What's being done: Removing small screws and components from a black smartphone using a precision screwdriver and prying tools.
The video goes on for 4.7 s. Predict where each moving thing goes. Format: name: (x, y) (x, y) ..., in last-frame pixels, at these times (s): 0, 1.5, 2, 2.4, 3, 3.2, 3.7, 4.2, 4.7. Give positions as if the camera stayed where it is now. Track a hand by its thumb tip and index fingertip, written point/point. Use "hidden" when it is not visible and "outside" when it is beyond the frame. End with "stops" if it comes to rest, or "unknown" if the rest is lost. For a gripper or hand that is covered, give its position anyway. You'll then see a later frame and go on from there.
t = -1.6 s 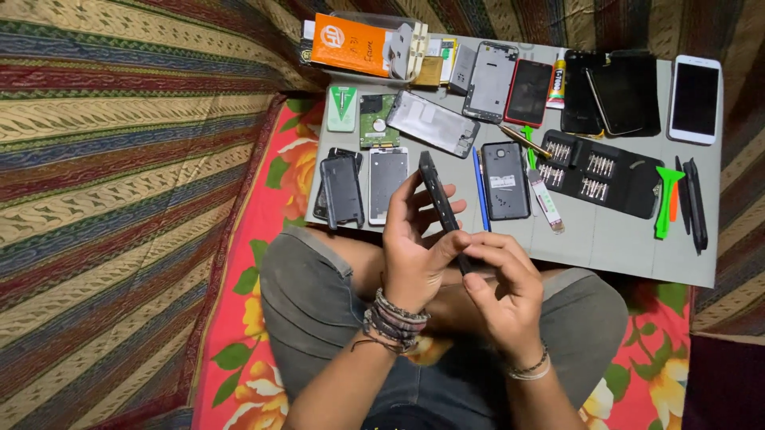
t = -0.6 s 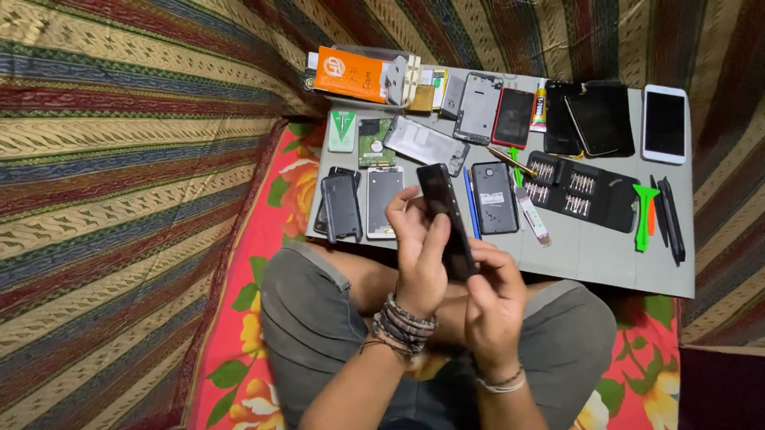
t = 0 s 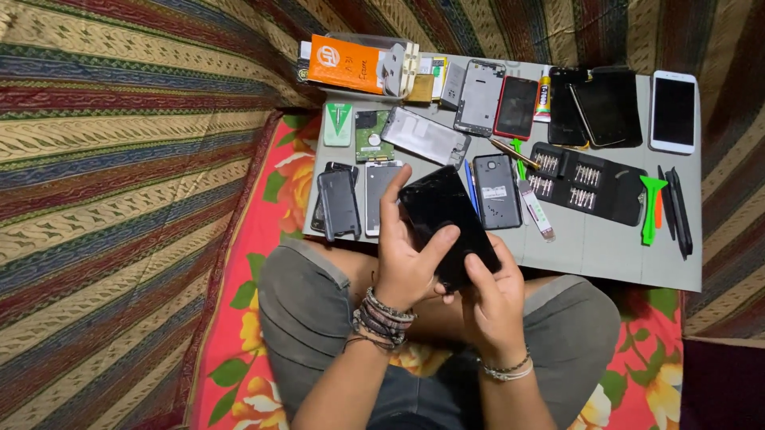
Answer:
black smartphone with back cover removed: (449, 228) (449, 265) (456, 250) (458, 252) (453, 257) (451, 256) (440, 234) (433, 219) (440, 235)
left hand: (461, 232)/(406, 169) (443, 275)/(447, 203) (451, 268)/(453, 197) (452, 269)/(454, 197) (452, 275)/(456, 202) (450, 272)/(454, 202) (432, 231)/(421, 176) (438, 234)/(407, 167) (441, 248)/(419, 174)
right hand: (472, 255)/(462, 240) (460, 247)/(453, 204) (472, 245)/(458, 197) (471, 247)/(459, 199) (471, 249)/(462, 215) (469, 248)/(460, 211) (467, 238)/(460, 204) (465, 261)/(448, 224) (466, 267)/(455, 211)

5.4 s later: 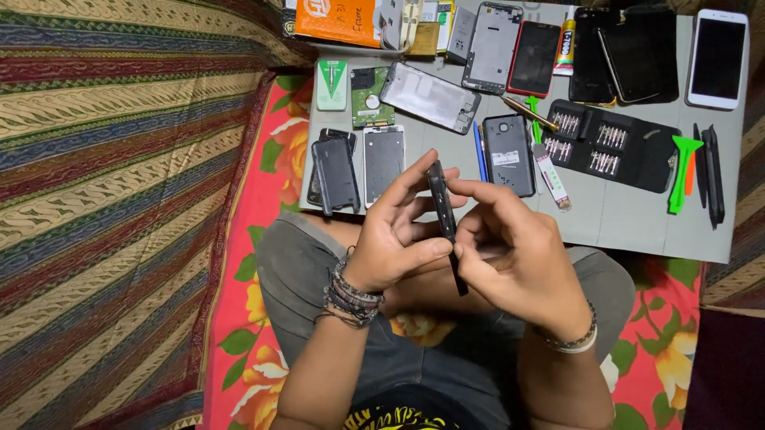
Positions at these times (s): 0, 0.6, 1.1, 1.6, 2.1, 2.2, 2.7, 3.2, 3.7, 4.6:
black smartphone with back cover removed: (447, 226) (457, 231) (459, 235) (459, 237) (465, 246) (464, 246) (459, 244) (452, 235) (425, 216) (418, 213)
left hand: (446, 253)/(433, 156) (452, 260)/(443, 166) (451, 264)/(448, 172) (450, 267)/(450, 176) (457, 273)/(464, 186) (457, 271)/(462, 186) (456, 269)/(460, 186) (453, 267)/(461, 196) (409, 217)/(404, 150) (428, 239)/(388, 158)
right hand: (459, 253)/(452, 189) (471, 248)/(460, 177) (474, 250)/(464, 182) (474, 247)/(464, 190) (481, 235)/(478, 202) (481, 234)/(477, 203) (479, 236)/(474, 202) (483, 247)/(478, 217) (466, 277)/(462, 235) (451, 261)/(442, 255)

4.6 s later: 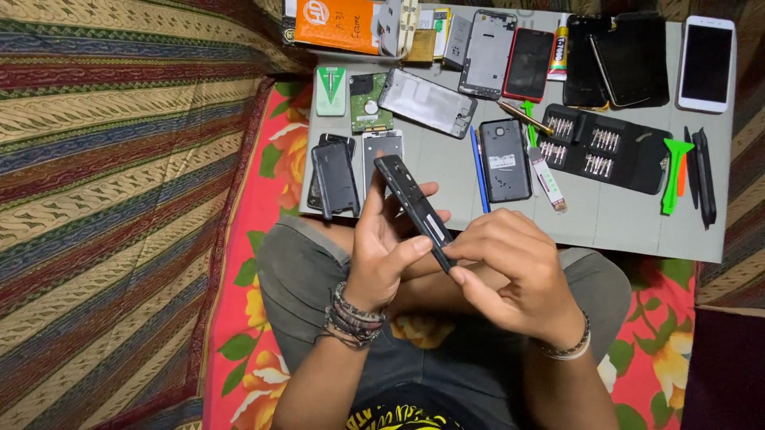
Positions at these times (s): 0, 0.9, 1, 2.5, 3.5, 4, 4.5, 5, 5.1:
black smartphone with back cover removed: (418, 215) (418, 208) (417, 208) (420, 205) (411, 192) (378, 207) (376, 212) (371, 223) (371, 227)
flat metal pry tool with white and purple label: (546, 179) (546, 179) (546, 179) (546, 179) (568, 186) (527, 287) (518, 299) (496, 317) (495, 317)
left hand: (429, 241)/(387, 160) (429, 245)/(383, 151) (429, 245)/(382, 150) (432, 241)/(379, 154) (426, 212)/(370, 154) (401, 236)/(331, 172) (407, 245)/(310, 180) (414, 250)/(294, 207) (419, 255)/(294, 217)
right hand: (451, 263)/(442, 257) (456, 270)/(452, 256) (455, 269)/(453, 258) (513, 221)/(505, 208) (566, 201)/(570, 186) (483, 274)/(508, 263) (480, 284)/(490, 273) (450, 290)/(459, 282) (443, 292)/(458, 279)

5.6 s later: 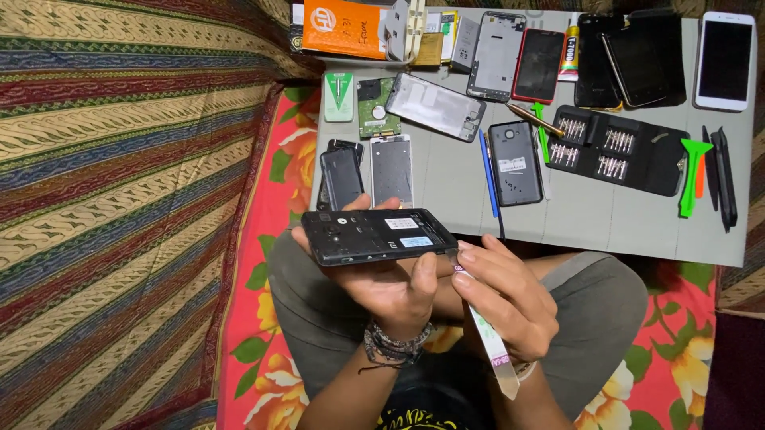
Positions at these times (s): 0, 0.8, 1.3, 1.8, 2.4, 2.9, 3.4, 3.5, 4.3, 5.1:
black smartphone with back cover removed: (378, 235) (400, 215) (413, 219) (412, 216) (400, 225) (404, 236) (406, 237) (405, 237) (410, 243) (436, 278)
flat metal pry tool with white and purple label: (484, 325) (504, 306) (496, 308) (523, 297) (518, 310) (529, 302) (542, 302) (543, 302) (550, 297) (531, 254)
left hand: (425, 262)/(306, 224) (392, 233)/(377, 183) (382, 222)/(420, 198) (378, 219)/(424, 193) (362, 238)/(432, 193) (365, 242)/(437, 207) (361, 242)/(445, 222) (363, 241)/(436, 212) (370, 238)/(436, 238) (379, 297)/(429, 267)
right hand: (439, 288)/(459, 281) (460, 278)/(471, 269) (453, 280)/(464, 271) (490, 277)/(506, 262) (479, 297)/(499, 275) (487, 293)/(508, 275) (500, 290)/(523, 273) (502, 289)/(522, 271) (510, 284)/(532, 267) (504, 253)/(497, 224)

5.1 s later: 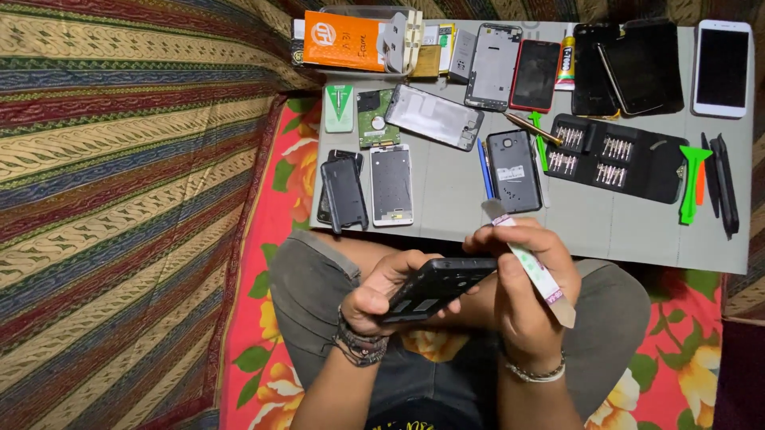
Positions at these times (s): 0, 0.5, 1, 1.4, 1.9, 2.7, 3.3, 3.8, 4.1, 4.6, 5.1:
black smartphone with back cover removed: (438, 287) (448, 283) (460, 271) (457, 264) (451, 259) (441, 254) (449, 262) (452, 262) (454, 265) (452, 263) (449, 286)
flat metal pry tool with white and purple label: (530, 263) (532, 256) (530, 243) (518, 238) (497, 234) (503, 227) (511, 259) (508, 274) stops
left hand: (382, 305)/(431, 275) (409, 307)/(455, 264) (428, 300)/(461, 257) (428, 294)/(456, 254) (436, 293)/(454, 249) (432, 280)/(441, 236) (424, 268)/(448, 256) (419, 268)/(444, 259) (429, 264)/(445, 254) (425, 264)/(440, 260) (425, 250)/(450, 258)
right hand: (504, 261)/(497, 233) (505, 245)/(502, 232) (498, 243)/(493, 227) (487, 243)/(482, 226) (463, 245)/(465, 215) (470, 228)/(478, 188) (486, 247)/(485, 227) (482, 259)/(474, 245) (480, 263)/(473, 255) (481, 261)/(477, 252) (475, 254)/(461, 252)

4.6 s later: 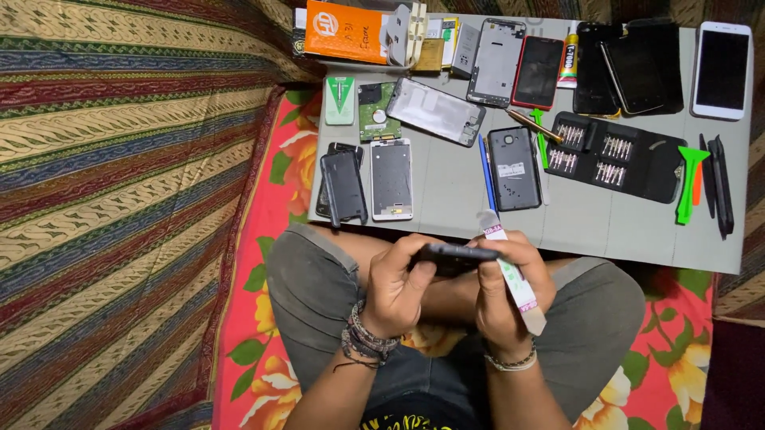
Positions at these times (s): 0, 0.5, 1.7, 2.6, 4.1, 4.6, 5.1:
black smartphone with back cover removed: (454, 258) (451, 281) (450, 237) (465, 231) (437, 256) (433, 266) (447, 269)
flat metal pry tool with white and purple label: (513, 274) (509, 270) (492, 263) (508, 272) (481, 283) (513, 269) (492, 263)
left hand: (427, 259)/(443, 255) (427, 245)/(452, 253) (438, 234)/(430, 274) (429, 251)/(425, 294) (428, 251)/(426, 253) (440, 280)/(422, 210) (453, 298)/(443, 223)
right hand: (484, 256)/(480, 247) (477, 249)/(463, 247) (462, 242)/(459, 256) (489, 248)/(475, 262) (453, 268)/(444, 272) (487, 254)/(482, 236) (454, 277)/(461, 230)

